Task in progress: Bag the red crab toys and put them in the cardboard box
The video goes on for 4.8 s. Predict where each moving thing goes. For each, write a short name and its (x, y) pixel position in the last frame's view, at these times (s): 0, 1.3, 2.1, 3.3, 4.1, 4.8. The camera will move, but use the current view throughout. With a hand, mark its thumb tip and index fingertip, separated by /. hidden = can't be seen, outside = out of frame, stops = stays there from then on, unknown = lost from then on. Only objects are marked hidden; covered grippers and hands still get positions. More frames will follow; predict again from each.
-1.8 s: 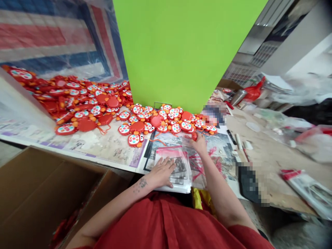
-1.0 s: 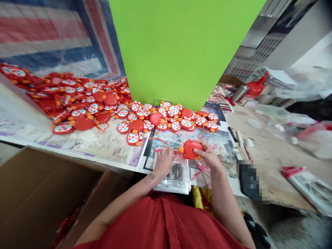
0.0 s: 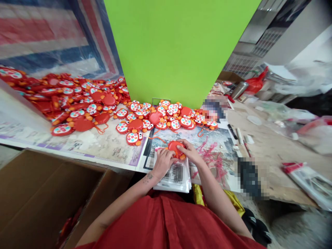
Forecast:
red crab toy: (176, 149) (172, 166) (171, 167) (172, 163) outside hidden
red crab toy: (186, 122) (186, 122) (186, 122) (186, 122) (186, 121) (193, 144)
clear plastic bag: (173, 169) (172, 164) (172, 165) (172, 164) outside hidden
left hand: (176, 158)/(175, 157) (166, 149)/(162, 142) (166, 153)/(171, 151) (162, 150)/(164, 151) (60, 158)/(54, 144) (172, 153)/(172, 149)
right hand: (177, 146)/(176, 143) (185, 147)/(184, 141) (182, 143)/(179, 138) (187, 151)/(186, 152) (182, 129)/(185, 119) (196, 149)/(197, 143)

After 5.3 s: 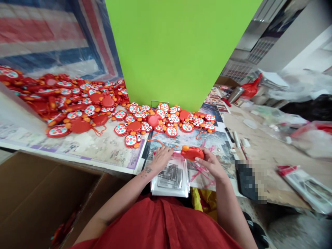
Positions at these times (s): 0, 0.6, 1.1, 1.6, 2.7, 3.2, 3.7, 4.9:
red crab toy: (193, 154) (178, 151) (174, 161) (172, 172) (171, 172) (168, 168) (170, 168) outside
clear plastic bag: (171, 173) (172, 175) (172, 174) (171, 172) (171, 172) (170, 169) (171, 170) outside
left hand: (172, 157)/(172, 155) (175, 161)/(172, 160) (173, 158)/(173, 159) (174, 157)/(174, 156) (166, 157)/(172, 154) (161, 157)/(162, 155) (165, 155)/(164, 154) (41, 169)/(36, 159)
right hand: (196, 158)/(195, 150) (180, 149)/(178, 144) (177, 147)/(173, 150) (182, 153)/(180, 147) (182, 146)/(181, 141) (200, 144)/(202, 138) (181, 154)/(180, 153) (168, 138)/(169, 127)

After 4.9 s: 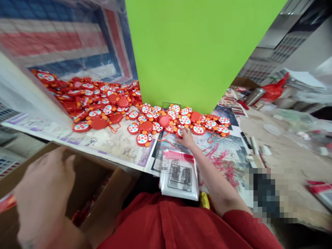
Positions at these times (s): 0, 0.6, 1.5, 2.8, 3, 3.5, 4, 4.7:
red crab toy: (182, 132) (205, 142) (197, 151) (183, 157) (182, 162) (180, 175) (178, 171) (178, 172)
left hand: (70, 157)/(66, 148) (175, 191)/(182, 173) (185, 178)/(185, 166) (182, 163)/(181, 163) (182, 161)/(181, 162) (183, 161)/(182, 163) (173, 155)/(174, 157) (173, 157)/(178, 155)
right hand: (177, 139)/(180, 128) (202, 145)/(207, 139) (195, 156)/(201, 149) (182, 150)/(176, 150) (187, 147)/(182, 149) (190, 156)/(186, 148) (191, 152)/(189, 144) (188, 147)/(186, 144)

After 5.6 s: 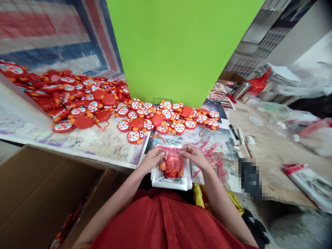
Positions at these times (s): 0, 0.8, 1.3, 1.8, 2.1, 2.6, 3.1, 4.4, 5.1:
red crab toy: (172, 165) (167, 158) hidden hidden hidden hidden hidden hidden hidden
red crab toy: (179, 128) (179, 128) (179, 128) (188, 135) (193, 143) (179, 147) (176, 154) (171, 167) (169, 166)
clear plastic bag: (172, 165) (168, 157) hidden hidden hidden hidden hidden hidden hidden
left hand: (167, 153)/(166, 153) (157, 147)/(156, 145) unknown
right hand: (181, 152)/(180, 152) (181, 144)/(181, 140) (174, 133)/(176, 124) (187, 140)/(187, 131) (192, 148)/(194, 138) (183, 146)/(182, 139) (185, 144)/(184, 147) (170, 146)/(163, 140) (205, 142)/(209, 135)

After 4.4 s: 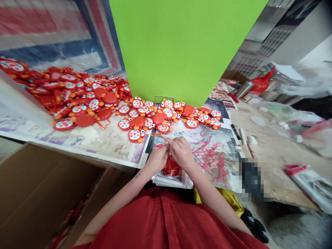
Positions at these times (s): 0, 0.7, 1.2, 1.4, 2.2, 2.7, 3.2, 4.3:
red crab toy: (172, 167) (170, 165) (172, 164) (173, 163) (96, 145) hidden hidden hidden
red crab toy: (135, 136) (135, 136) (135, 136) (135, 136) (135, 136) (134, 136) (168, 129) (194, 148)
clear plastic bag: (172, 167) (171, 164) (171, 163) (172, 162) (95, 146) hidden hidden hidden
left hand: (168, 151)/(173, 149) (164, 152)/(165, 151) (168, 149)/(167, 147) (166, 150)/(167, 146) (81, 150)/(85, 142) (145, 172)/(150, 168) (171, 160)/(175, 158) (177, 153)/(175, 152)
right hand: (171, 146)/(164, 139) (207, 141)/(210, 134) (182, 151)/(180, 149) (186, 151)/(185, 148) (169, 136)/(167, 134) (133, 146)/(128, 137) (169, 132)/(168, 123) (197, 144)/(196, 142)

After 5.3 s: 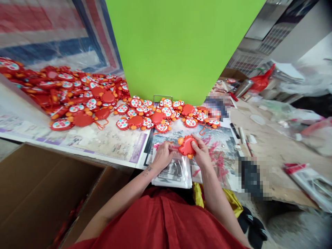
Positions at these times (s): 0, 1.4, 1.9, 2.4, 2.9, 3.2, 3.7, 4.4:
red crab toy: (187, 146) (177, 140) (177, 152) (175, 151) (173, 162) (174, 164) (173, 167) (170, 163)
clear plastic bag: (173, 166) (173, 167) (173, 167) (173, 165) (172, 159) (173, 162) (172, 166) (169, 166)
left hand: (174, 151)/(174, 147) (177, 154)/(178, 153) (178, 152)/(176, 152) (174, 154)/(172, 153) (166, 147)/(163, 140) (170, 149)/(170, 148) (168, 151)/(171, 152) (166, 152)/(165, 151)
right hand: (192, 142)/(192, 135) (179, 132)/(176, 131) (171, 139)/(168, 144) (183, 149)/(179, 143) (187, 143)/(185, 138) (178, 146)/(175, 139) (172, 147)/(166, 141) (215, 143)/(223, 135)

